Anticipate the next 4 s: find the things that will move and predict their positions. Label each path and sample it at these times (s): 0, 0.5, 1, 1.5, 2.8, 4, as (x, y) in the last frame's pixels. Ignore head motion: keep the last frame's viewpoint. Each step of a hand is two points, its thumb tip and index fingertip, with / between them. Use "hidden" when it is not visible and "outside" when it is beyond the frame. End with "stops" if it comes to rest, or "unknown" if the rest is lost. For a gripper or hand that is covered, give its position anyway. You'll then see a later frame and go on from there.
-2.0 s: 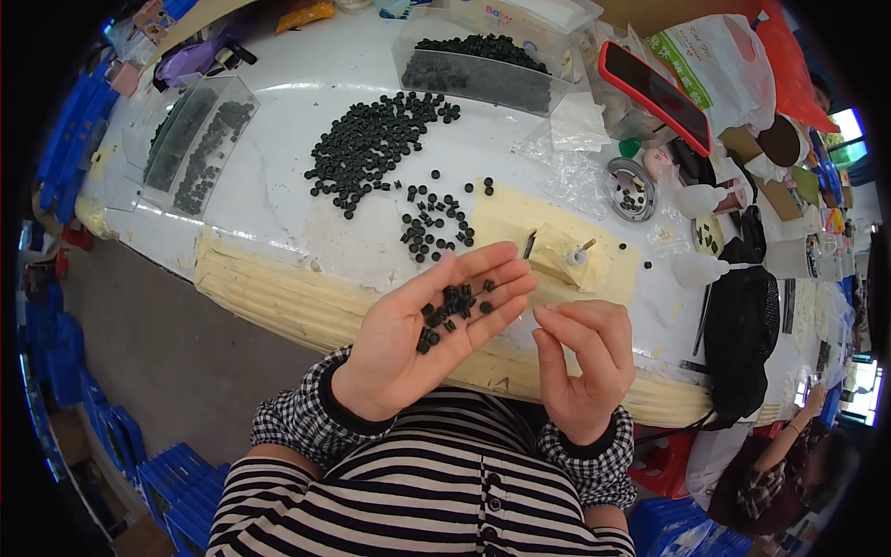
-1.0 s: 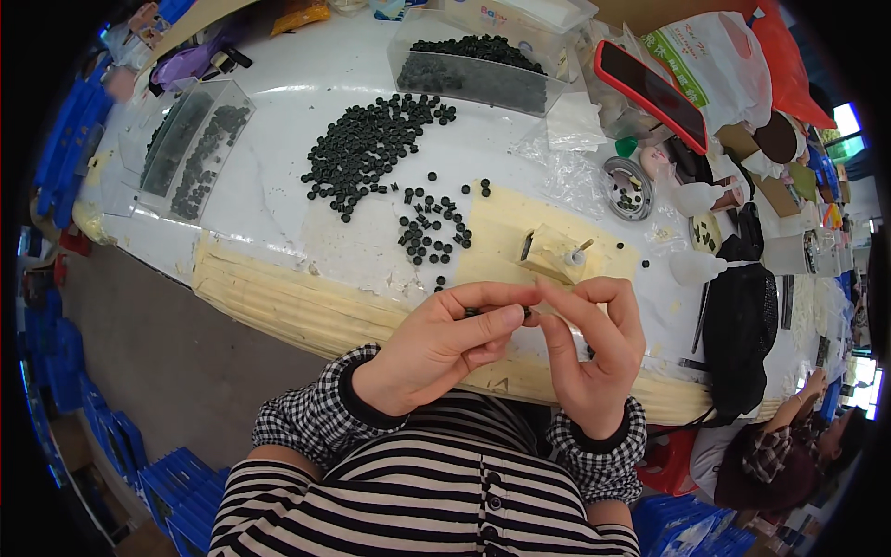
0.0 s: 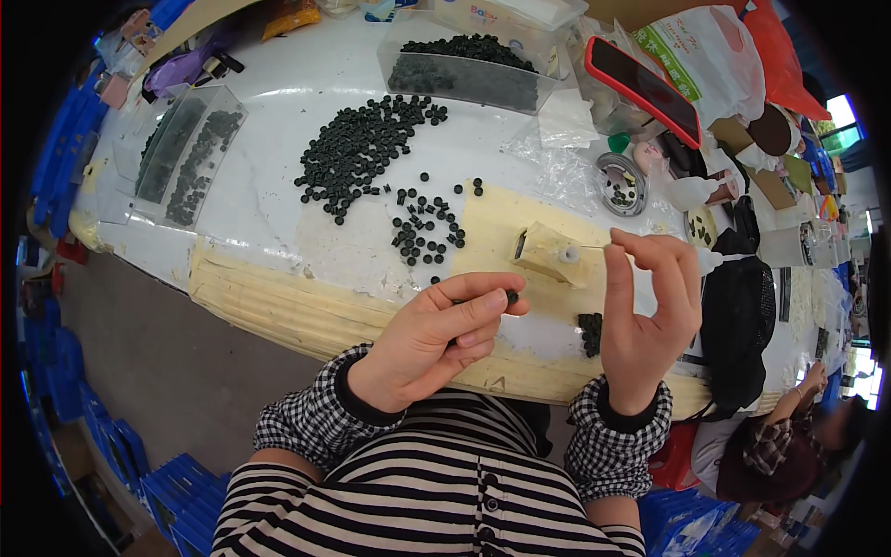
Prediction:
thin wooden glue applicator: (601, 246) (551, 290) (548, 287) (589, 249) (578, 242) (578, 242)
handful of small black caps: (454, 331) (456, 335) (456, 336) (444, 298) (429, 323) (428, 321)
left hand: (489, 291)/(516, 280) (495, 293)/(527, 279) (495, 291)/(525, 278) (483, 294)/(499, 280) (498, 314)/(507, 288) (495, 314)/(505, 290)
right hand: (603, 256)/(617, 245) (568, 285)/(567, 272) (561, 282)/(558, 273) (600, 249)/(609, 244) (518, 333)/(516, 300) (519, 335)/(516, 302)

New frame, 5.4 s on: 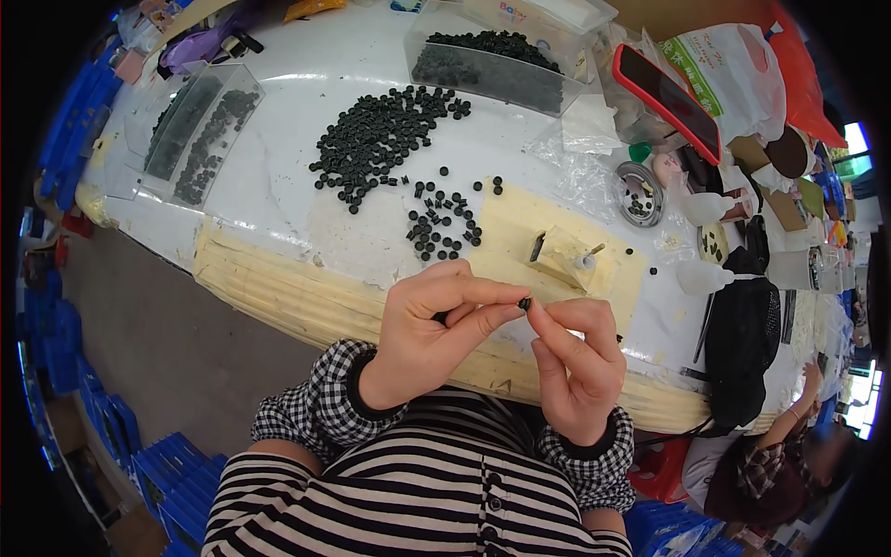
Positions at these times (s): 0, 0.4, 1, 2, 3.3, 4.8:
thin wooden glue applicator: (596, 249) (596, 249) (596, 249) (596, 249) (596, 249) (580, 289)
handful of small black caps: (441, 317) (441, 321) (377, 259) (482, 328) (467, 293) (468, 308)
small black cap: hidden hidden hidden (545, 301) (526, 286) (530, 289)
left hand: (508, 315)/(520, 291) (510, 316)/(523, 292) (424, 237)/(441, 218) (506, 275)/(544, 274) (503, 284)/(530, 270) (508, 279)/(540, 275)

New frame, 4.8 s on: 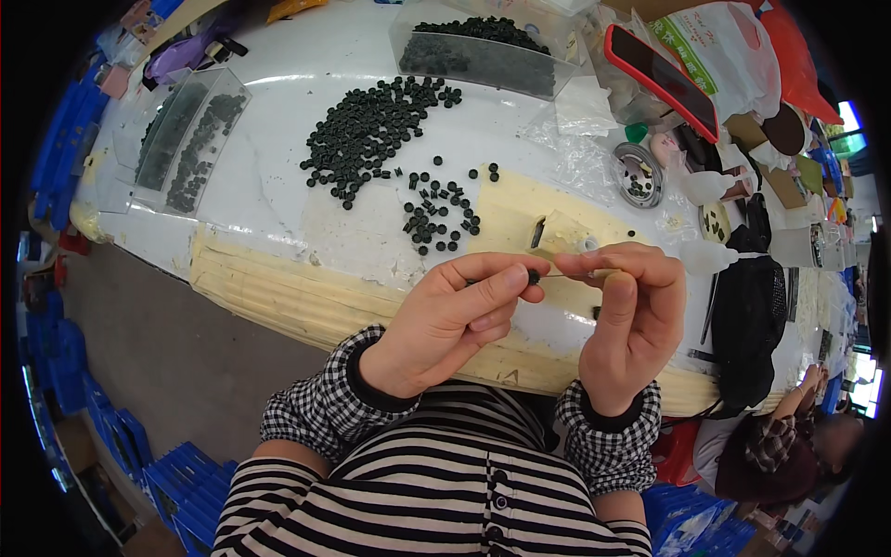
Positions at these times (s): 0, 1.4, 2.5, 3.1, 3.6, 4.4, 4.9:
thin wooden glue applicator: (585, 274) (598, 233) stops
handful of small black caps: (471, 299) (458, 297) (448, 302) stops
left hand: (510, 268)/(543, 262) (521, 293)/(529, 256) (516, 294)/(524, 269) (516, 295)/(523, 271) unknown
right hand: (615, 275)/(611, 259) (539, 314)/(542, 276) (534, 320)/(537, 282) stops

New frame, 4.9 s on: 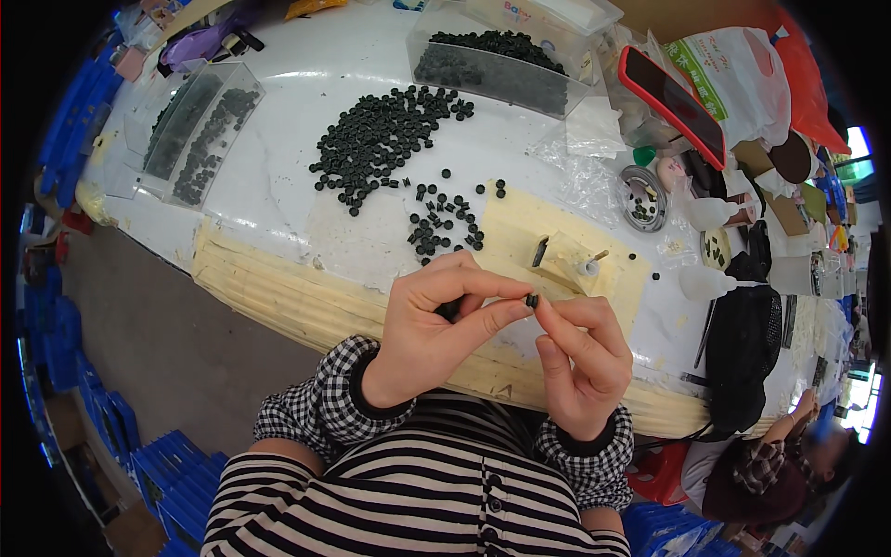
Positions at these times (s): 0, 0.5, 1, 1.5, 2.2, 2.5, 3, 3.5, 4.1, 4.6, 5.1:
left hand: (515, 311)/(525, 284) (517, 312)/(526, 286) (516, 313)/(528, 287) (513, 315)/(530, 287) (517, 316)/(530, 287) (518, 317)/(529, 291) (514, 318)/(527, 289) (500, 302)/(513, 278) (537, 397)/(552, 408) (530, 397)/(546, 407) (532, 406)/(542, 415)
right hand: (532, 339)/(538, 301) (531, 335)/(538, 300) (532, 336)/(539, 301) (534, 337)/(538, 304) (532, 339)/(539, 305) (531, 340)/(537, 305) (528, 340)/(536, 306) (526, 339)/(529, 301) (628, 492)/(491, 476) (644, 504)/(478, 453) (676, 495)/(499, 455)

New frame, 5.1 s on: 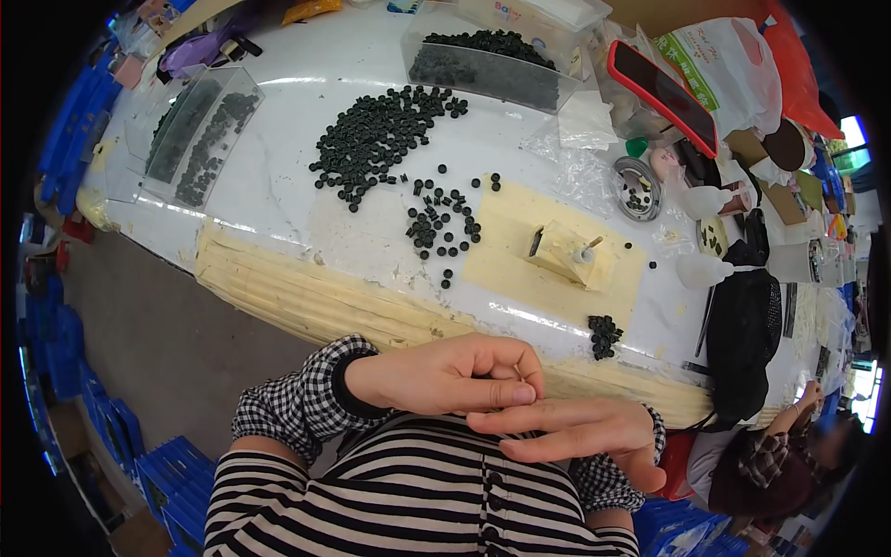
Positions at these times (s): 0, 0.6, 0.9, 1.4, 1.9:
handful of small black caps: hidden (474, 364) (471, 317) (488, 333) (484, 337)
small black cap: hidden hidden hidden (514, 330) (531, 306)
left hand: (531, 394)/(542, 404) (521, 374)/(532, 386) (471, 262)/(525, 273) (499, 280)/(545, 287) (514, 300)/(543, 298)
right hand: (680, 479)/(498, 443) (659, 451)/(505, 384) (579, 356)/(583, 323) (538, 325)/(541, 304) (595, 285)/(606, 259)

